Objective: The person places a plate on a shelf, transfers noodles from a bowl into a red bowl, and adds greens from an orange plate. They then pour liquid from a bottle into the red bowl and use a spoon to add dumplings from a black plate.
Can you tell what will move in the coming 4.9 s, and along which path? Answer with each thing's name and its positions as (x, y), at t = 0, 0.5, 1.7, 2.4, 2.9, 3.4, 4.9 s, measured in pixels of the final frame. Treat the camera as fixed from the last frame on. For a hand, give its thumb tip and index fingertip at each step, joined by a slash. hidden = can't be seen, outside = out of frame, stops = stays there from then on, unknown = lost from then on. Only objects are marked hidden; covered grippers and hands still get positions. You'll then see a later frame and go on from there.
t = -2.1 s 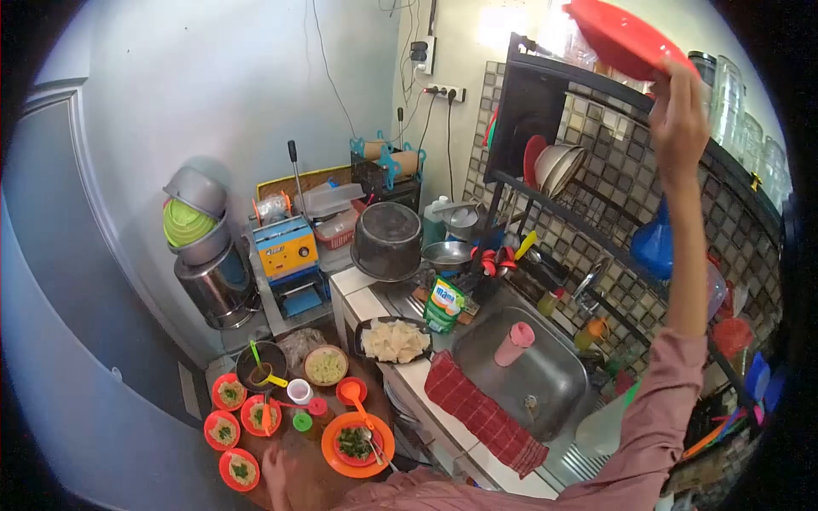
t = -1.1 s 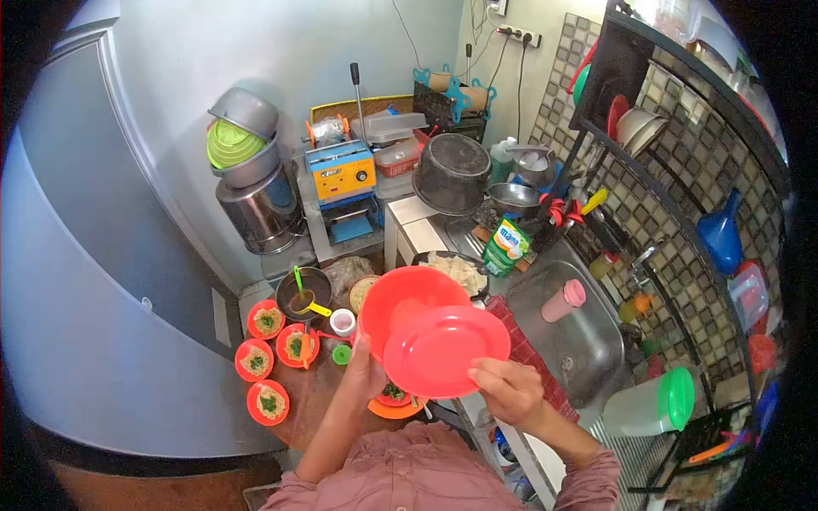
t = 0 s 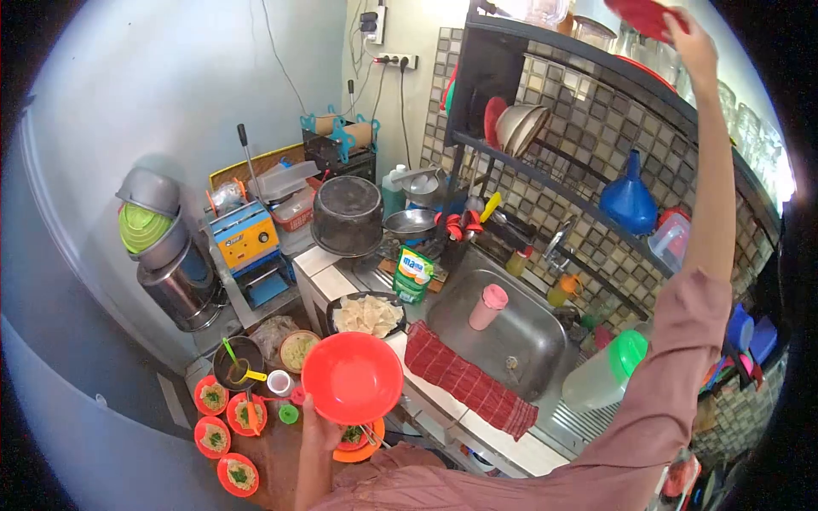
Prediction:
empty red plastic bowl: (351, 378) (357, 385) (366, 383) (369, 382) (371, 386) (371, 387) (368, 395)
red plastic plate: (645, 15) (601, 34) (597, 36) (597, 36) (597, 36) (589, 38) (613, 55)
red plastic plate: (644, 72) (644, 72) (641, 54) (654, 16) (607, 18) (597, 30) (616, 50)
left hand: (302, 391)/(329, 376) (308, 403)/(332, 385) (324, 398)/(345, 385) (328, 396)/(351, 383) (327, 400)/(352, 387) (328, 401)/(351, 388) (326, 409)/(349, 395)
right hand: (668, 10)/(665, 6) (611, 29)/(598, 12) (654, 42)/(652, 40) (676, 26)/(676, 21) (636, 20)/(635, 13) (617, 33)/(621, 30) (509, 184)/(491, 159)

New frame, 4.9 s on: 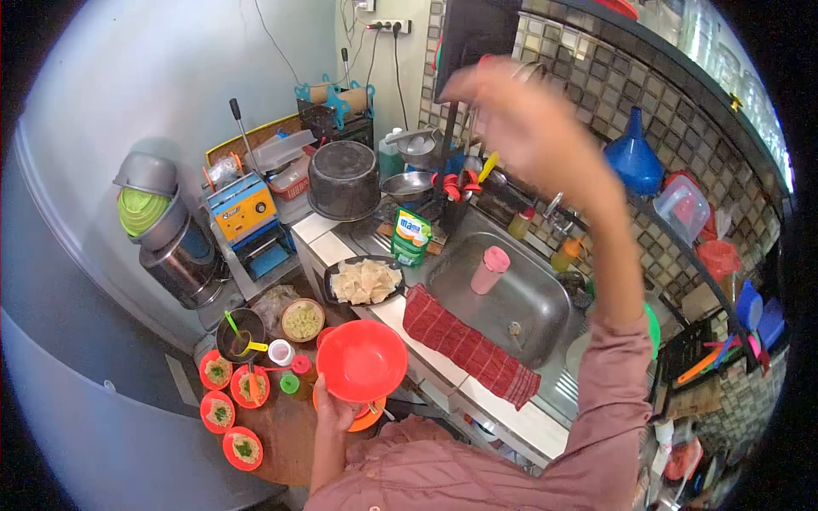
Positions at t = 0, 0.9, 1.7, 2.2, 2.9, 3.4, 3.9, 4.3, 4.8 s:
empty red plastic bowl: (362, 360) (333, 411) (315, 463) (294, 450) (296, 443) stops
left hand: (318, 375)/(342, 360) (286, 420)/(308, 399) (292, 476)/(290, 470) (281, 466)/(277, 463) (286, 466)/(280, 465) (303, 468)/(293, 466) (295, 464)/(286, 464) (296, 465)/(288, 464) (316, 473)/(303, 472)
right hand: (487, 122)/(466, 96) (369, 405)/(371, 396) (340, 462)/(342, 446) (336, 488)/(339, 467) (349, 473)/(348, 455) (378, 428)/(381, 407) (379, 412)/(391, 396) (378, 397)/(387, 378) (370, 358)/(372, 349)

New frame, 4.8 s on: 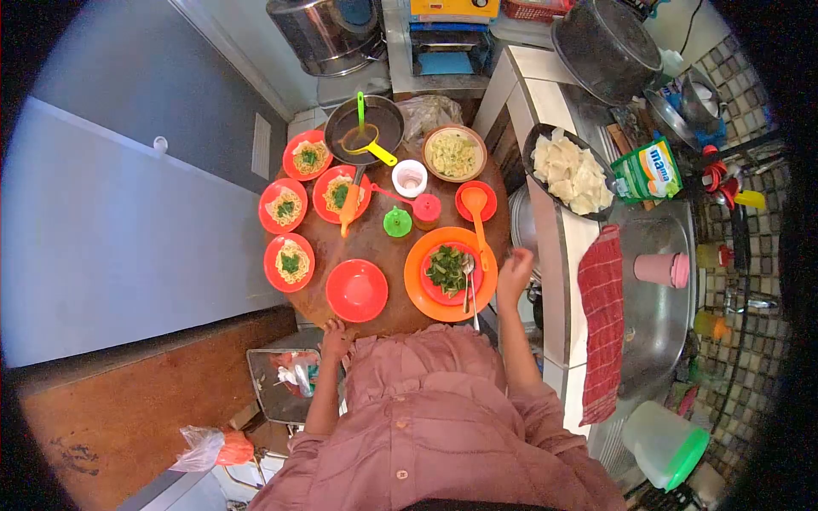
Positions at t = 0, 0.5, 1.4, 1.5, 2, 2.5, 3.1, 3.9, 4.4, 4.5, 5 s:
empty red plastic bowl: (357, 290) (357, 290) (357, 290) (357, 290) (357, 290) (357, 290) (357, 290) (357, 290) (355, 289) (355, 291) (360, 314)
brown-rimmed bowl of noodles: (454, 153) (453, 153) (452, 147) (455, 145) (460, 143) (468, 148) (429, 248) (437, 305) (443, 305) (438, 306) (380, 291)
left hand: (353, 332)/(340, 319) (351, 336)/(341, 319) (356, 337)/(342, 320) (356, 337)/(341, 319) (355, 334)/(344, 319) (347, 330)/(338, 322) (378, 272)/(400, 257) (379, 318)/(386, 309) (357, 320)/(356, 320) (354, 322)/(352, 323) (361, 337)/(354, 333)
right hand: (513, 259)/(521, 252) (474, 170)/(482, 169) (480, 152)/(482, 152) (485, 150)/(486, 151) (491, 161)/(493, 159) (505, 169)/(504, 165) (478, 266)/(482, 257) (466, 332)/(478, 312) (470, 331)/(484, 315) (465, 332)/(480, 315) (408, 310)/(418, 291)

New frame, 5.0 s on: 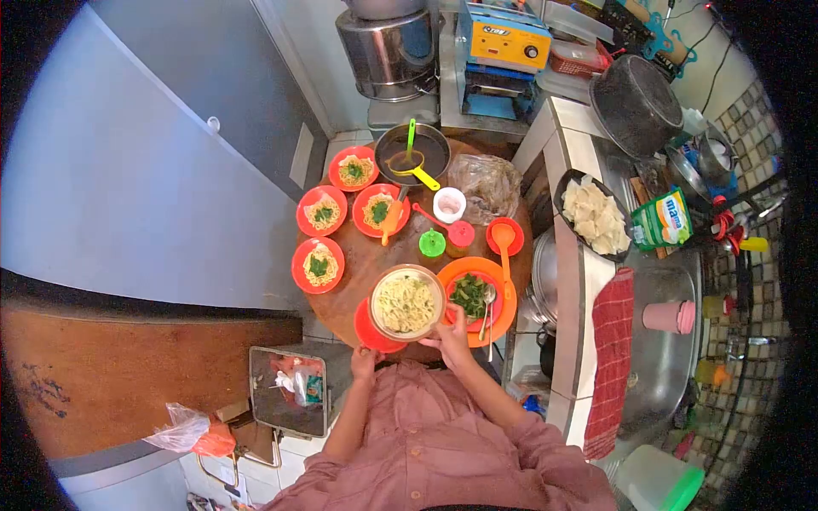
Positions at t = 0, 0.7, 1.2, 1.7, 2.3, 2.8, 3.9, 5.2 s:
brown-rimmed bowl of noodles: (408, 303) (382, 271) stops
long metal spoon: (491, 319) (491, 319) (491, 319) (491, 319) (491, 317) (506, 320) (407, 273) (414, 273)
metal fork: (484, 322) (484, 322) (484, 322) (484, 322) (484, 318) (471, 315) (361, 273) (352, 274)
left hand: (377, 349)/(370, 344) (373, 357)/(367, 352) (368, 350)/(361, 352) (425, 323)/(425, 319) (484, 336)/(476, 336) (470, 327)/(464, 323) (350, 281)/(348, 279) (336, 281)/(336, 279)
right hand: (433, 323)/(444, 307) (404, 282)/(413, 269) (410, 287)/(424, 274) (492, 344)/(506, 338) (483, 354)/(493, 348) (512, 341)/(514, 342) (415, 284)/(418, 284) (440, 273)/(432, 273)

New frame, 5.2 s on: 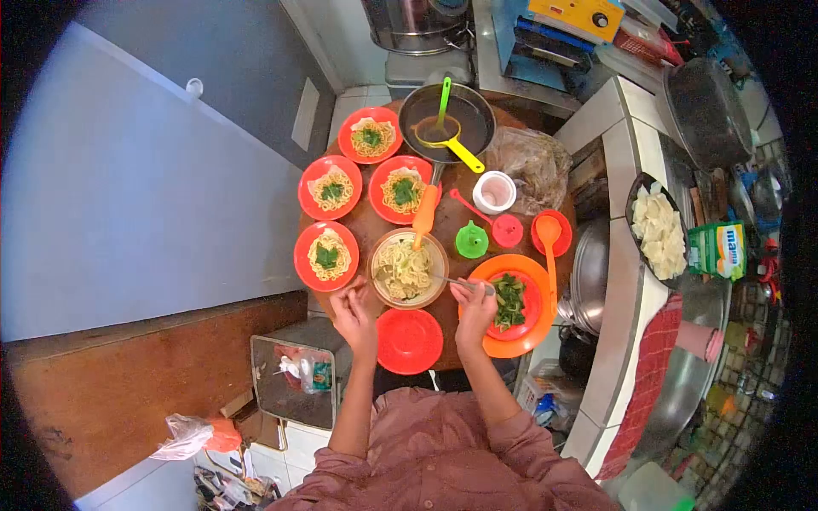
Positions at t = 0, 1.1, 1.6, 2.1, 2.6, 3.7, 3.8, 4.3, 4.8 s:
long metal spoon: (450, 281) (434, 279) (452, 276) (454, 282) (460, 292) (455, 337) (448, 337) (415, 320) (421, 314)
metal fork: (371, 281) (377, 278) (397, 281) (396, 282) (393, 298) (287, 355) (277, 361) (364, 301) (375, 293)
left hand: (351, 292)/(351, 288) (364, 297)/(362, 291) (386, 294)/(386, 292) (386, 301)/(383, 304) (378, 321)/(376, 326) (292, 379)/(290, 377) (283, 382)/(283, 382) (348, 303)/(346, 304) (357, 296)/(356, 298)
right hand: (481, 283)/(470, 280) (446, 294)/(442, 285) (484, 276)/(474, 275) (499, 287)/(485, 286) (513, 295)/(495, 293) (545, 334)/(517, 331) (548, 340)/(517, 334) (438, 307)/(435, 305) (445, 305)/(435, 305)

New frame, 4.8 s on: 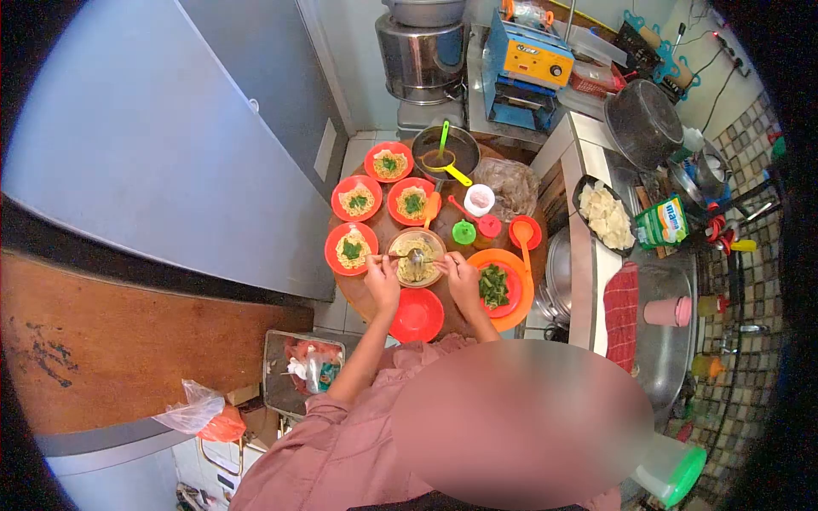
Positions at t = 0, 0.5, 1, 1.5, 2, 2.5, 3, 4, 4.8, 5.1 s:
long metal spoon: (432, 261) (433, 256) (437, 258) (440, 257) (443, 266) (445, 251) (440, 264) (441, 268) (453, 273) (452, 274)
metal fork: (397, 257) (396, 256) (390, 263) (393, 260) (393, 260) (394, 256) (393, 265) (395, 259) (384, 268) (384, 268)
left hand: (385, 256)/(384, 259) (388, 256)/(387, 259) (380, 264)/(376, 265) (382, 257)/(378, 259) (387, 256)/(381, 259) (381, 253)/(377, 253) (384, 259)/(379, 263) (390, 255)/(385, 256) (365, 263)/(356, 259) (363, 268)/(345, 262)
right hand: (448, 257)/(440, 260) (459, 253)/(450, 257) (441, 268)/(439, 264) (446, 262)/(444, 256) (465, 257)/(457, 262) (460, 252)/(458, 257) (462, 254)/(453, 259) (445, 274)/(444, 270) (474, 283)/(475, 287) (488, 291)/(489, 293)

